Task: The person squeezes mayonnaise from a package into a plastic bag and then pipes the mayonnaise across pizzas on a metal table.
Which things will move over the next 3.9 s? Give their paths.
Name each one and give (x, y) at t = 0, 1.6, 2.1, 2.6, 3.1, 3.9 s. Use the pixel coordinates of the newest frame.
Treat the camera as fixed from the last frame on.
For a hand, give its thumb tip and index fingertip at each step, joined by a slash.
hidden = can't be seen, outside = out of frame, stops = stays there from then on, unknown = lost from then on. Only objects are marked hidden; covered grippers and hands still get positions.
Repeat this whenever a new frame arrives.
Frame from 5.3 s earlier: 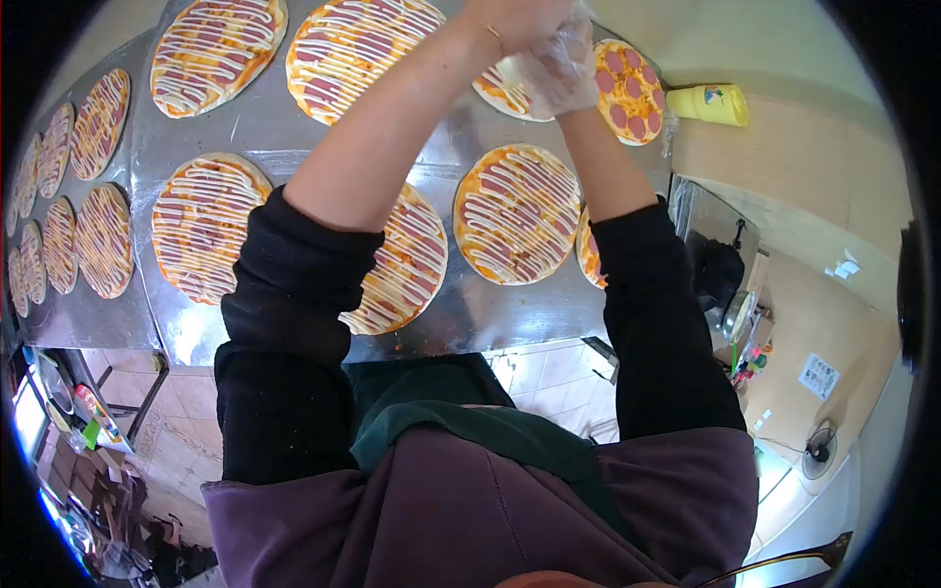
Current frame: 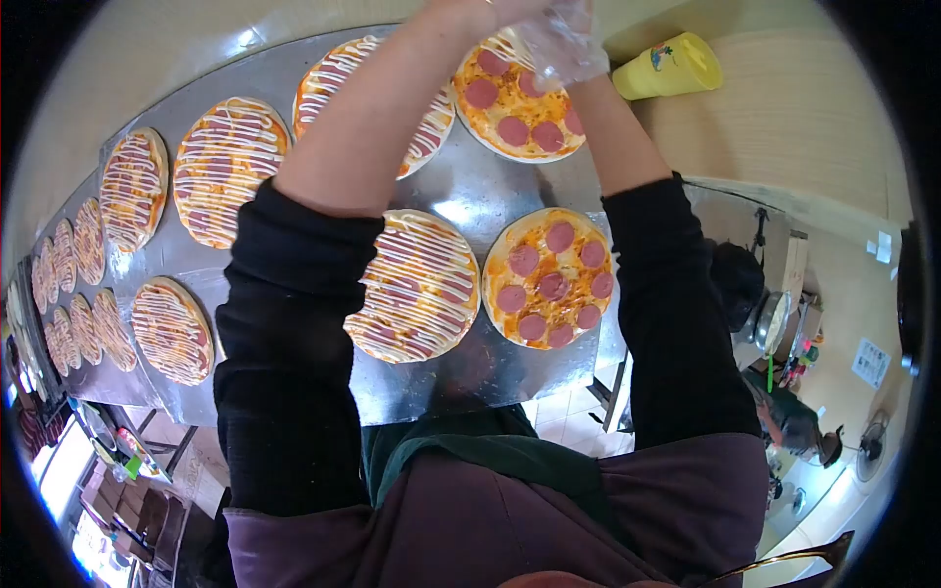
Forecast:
clear plastic piping bag of mayonnaise: (547, 32) (617, 72) (523, 53) (533, 61) (601, 87) (571, 82)
left hand: outside (634, 6)/(632, 11) outside outside (613, 21)/(608, 27) outside/(578, 13)
right hand: outside (581, 23)/(552, 10) (513, 1)/outside (529, 42)/(513, 19) (558, 59)/(554, 31) (548, 55)/(533, 34)

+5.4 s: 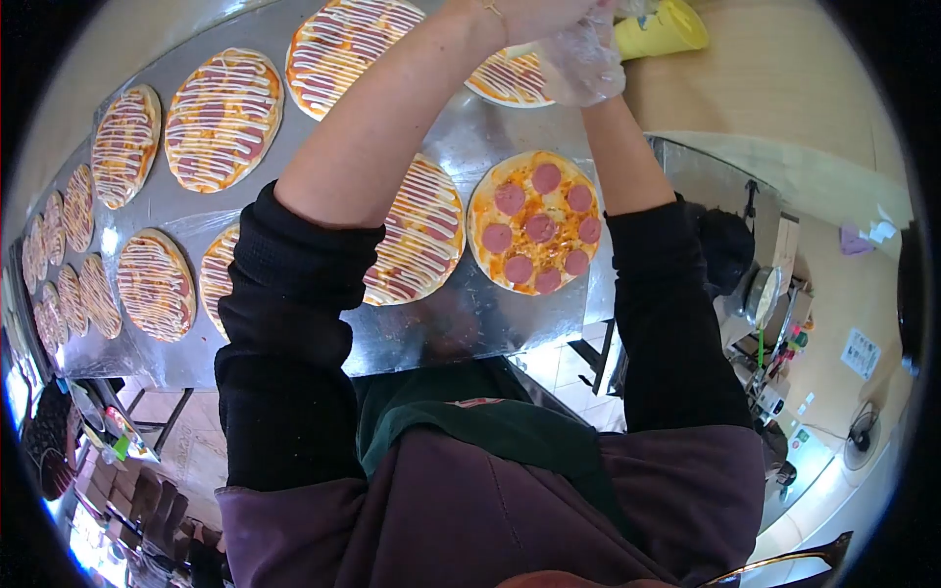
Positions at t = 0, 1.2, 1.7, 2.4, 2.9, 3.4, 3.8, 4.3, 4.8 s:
clear plastic piping bag of mayonnaise: (582, 38) (668, 171) (643, 158) (634, 160) (574, 145) (613, 155) (628, 181) (556, 180) (601, 195)
left hand: outside (703, 121)/(687, 130) (686, 110)/(684, 113) (671, 111)/(664, 102) (632, 76)/(629, 71) (641, 110)/(638, 96) (648, 148)/(644, 133) (592, 101)/(595, 112) (632, 153)/(630, 121)
right hand: outside (614, 153)/(621, 115) (605, 156)/(619, 123) (574, 155)/(583, 115) (541, 122)/(530, 107) (570, 148)/(563, 127) (579, 180)/(572, 161) (499, 178)/(500, 154) (587, 189)/(563, 170)

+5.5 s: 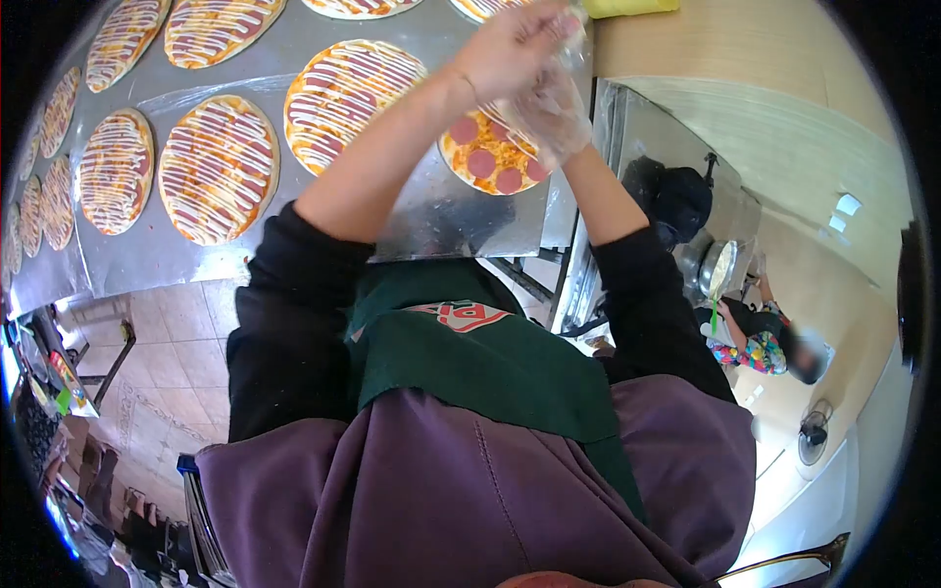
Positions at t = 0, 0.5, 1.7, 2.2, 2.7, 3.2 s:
clear plastic piping bag of mayonnaise: (553, 73) (580, 114) (526, 99) (485, 92) (501, 104) (518, 121)
left hand: (574, 22)/(575, 22) (596, 71)/(600, 63) (540, 47)/(546, 47) (499, 24)/(510, 38) (518, 46)/(529, 55) (522, 72)/(530, 73)
right hand: (503, 86)/(504, 55) (522, 115)/(524, 92) (473, 115)/(474, 80) (442, 98)/(444, 69) (455, 124)/(457, 81) (460, 134)/(466, 93)

